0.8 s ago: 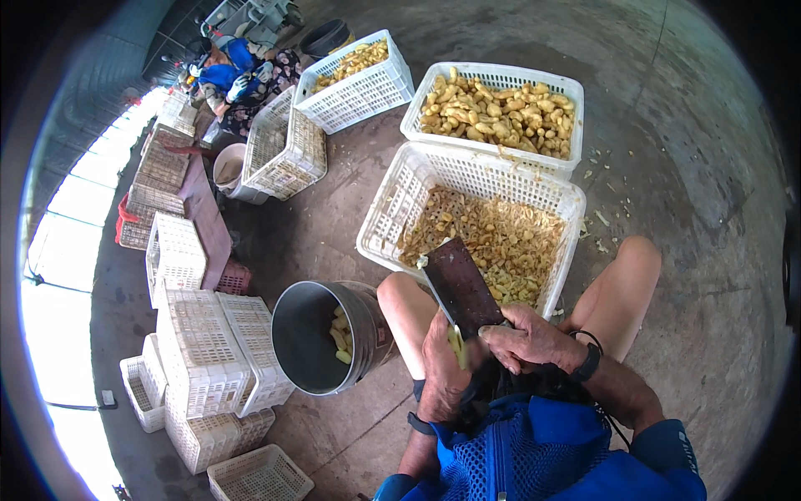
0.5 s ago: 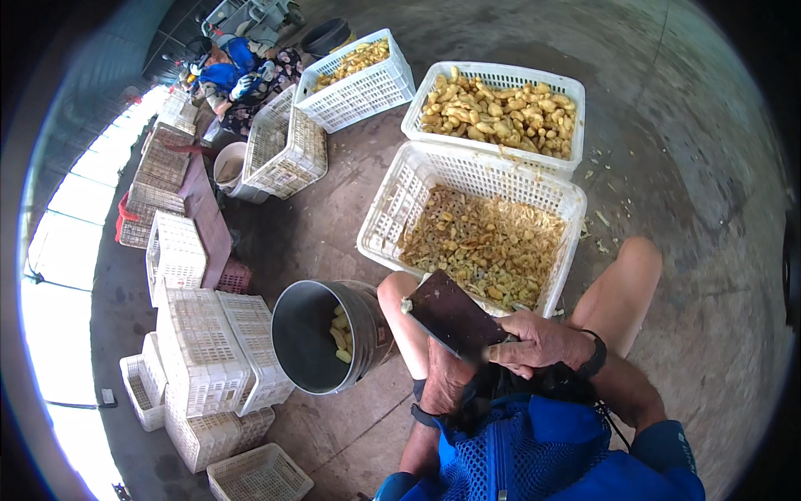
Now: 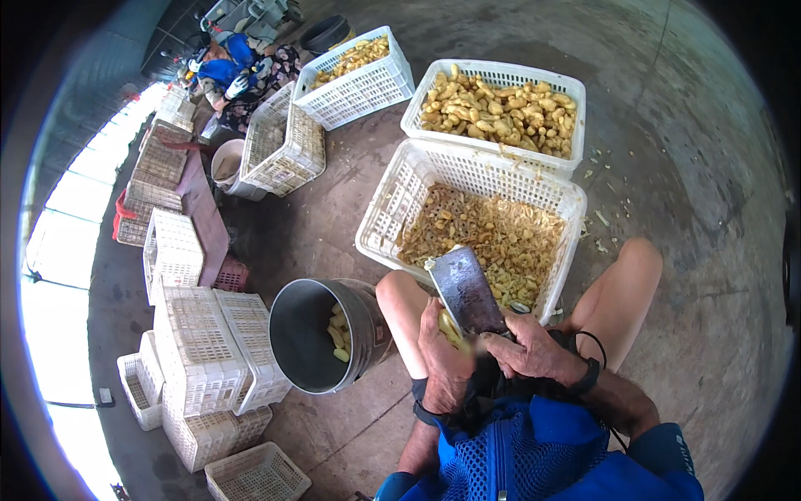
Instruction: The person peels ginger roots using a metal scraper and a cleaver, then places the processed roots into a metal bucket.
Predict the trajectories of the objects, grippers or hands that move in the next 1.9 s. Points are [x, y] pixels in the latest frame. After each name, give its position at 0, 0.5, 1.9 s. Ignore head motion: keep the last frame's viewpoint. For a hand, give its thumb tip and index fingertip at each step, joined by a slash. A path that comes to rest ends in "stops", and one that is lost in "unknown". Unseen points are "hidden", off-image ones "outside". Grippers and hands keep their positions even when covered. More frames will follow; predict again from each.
metal cleaver: [467, 293] [464, 292] [490, 259]
left hand: [443, 310]/[450, 294] [426, 310]/[444, 302] [443, 307]/[457, 308]
right hand: [485, 341]/[471, 323] [477, 342]/[466, 328] [484, 310]/[487, 314]

